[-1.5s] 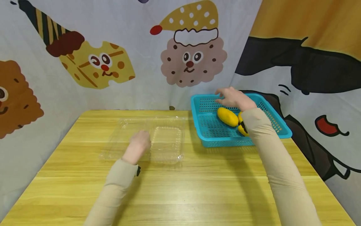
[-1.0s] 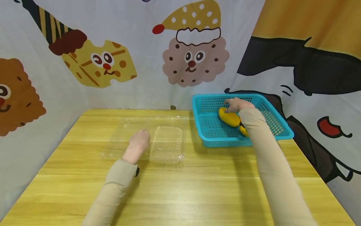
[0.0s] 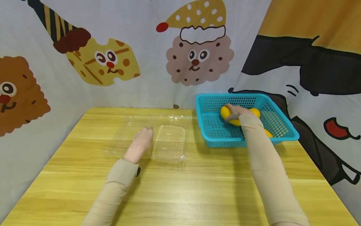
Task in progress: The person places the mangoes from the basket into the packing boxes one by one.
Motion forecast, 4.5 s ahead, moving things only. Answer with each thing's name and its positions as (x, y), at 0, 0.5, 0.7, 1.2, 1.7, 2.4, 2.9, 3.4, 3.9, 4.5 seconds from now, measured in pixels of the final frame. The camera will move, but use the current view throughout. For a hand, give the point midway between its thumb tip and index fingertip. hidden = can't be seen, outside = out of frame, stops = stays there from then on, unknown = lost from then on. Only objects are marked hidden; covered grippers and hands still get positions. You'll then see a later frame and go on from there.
yellow mango: (231, 116) (229, 107) (224, 104) (199, 106) (174, 116) (166, 130) (165, 133) (168, 133) stops
right hand: (227, 112) (223, 103) (218, 99) (193, 102) (168, 111) (162, 123) (163, 122) (165, 122) (188, 107) (233, 113)

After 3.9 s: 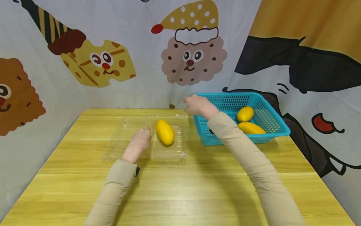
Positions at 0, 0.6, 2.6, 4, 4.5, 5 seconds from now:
yellow mango: (252, 129) (252, 129) (248, 126) (210, 114) (193, 114) (177, 120)
right hand: (184, 106) (227, 112) (242, 121) (203, 109) (187, 108) (174, 114)

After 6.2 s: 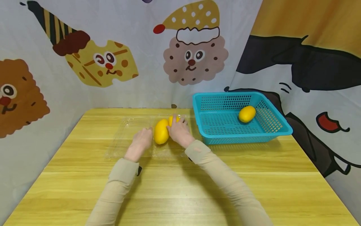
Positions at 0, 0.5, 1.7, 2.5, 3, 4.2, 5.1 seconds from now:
yellow mango: (246, 114) (246, 114) (246, 114) (246, 114) hidden (241, 113) (239, 116)
right hand: (172, 120) (171, 124) (222, 97) (245, 108) unknown

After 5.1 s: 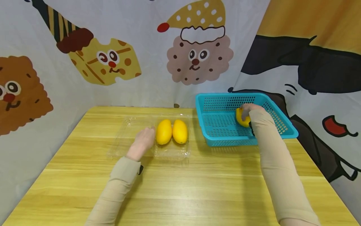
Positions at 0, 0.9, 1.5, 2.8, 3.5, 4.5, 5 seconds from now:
yellow mango: (244, 117) (237, 124) (234, 122) (216, 108) (186, 121) (171, 146) (169, 149)
right hand: (244, 113) (237, 120) (235, 119) (215, 111) (186, 122) (170, 146) (170, 146)

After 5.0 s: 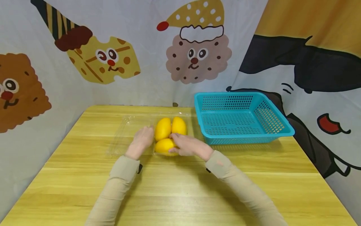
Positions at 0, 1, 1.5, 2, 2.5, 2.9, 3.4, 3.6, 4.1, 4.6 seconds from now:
clear plastic clamshell box: (152, 136) (152, 136) (151, 135) (150, 132) (156, 131) (165, 132) (168, 132) (168, 132) (167, 132) (161, 133)
left hand: (152, 131) (120, 133) (113, 141) (109, 125) (124, 113) (151, 114) (163, 123) (159, 124) (156, 125) (149, 124)
right hand: (170, 145) (189, 131) unknown

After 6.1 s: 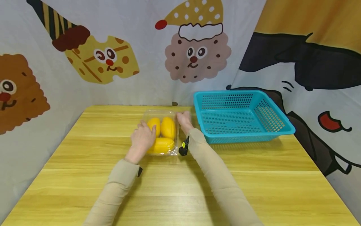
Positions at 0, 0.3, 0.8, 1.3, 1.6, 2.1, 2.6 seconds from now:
right hand: (177, 118) (178, 117) (178, 124) (178, 141) (176, 152) (175, 155) (175, 155)

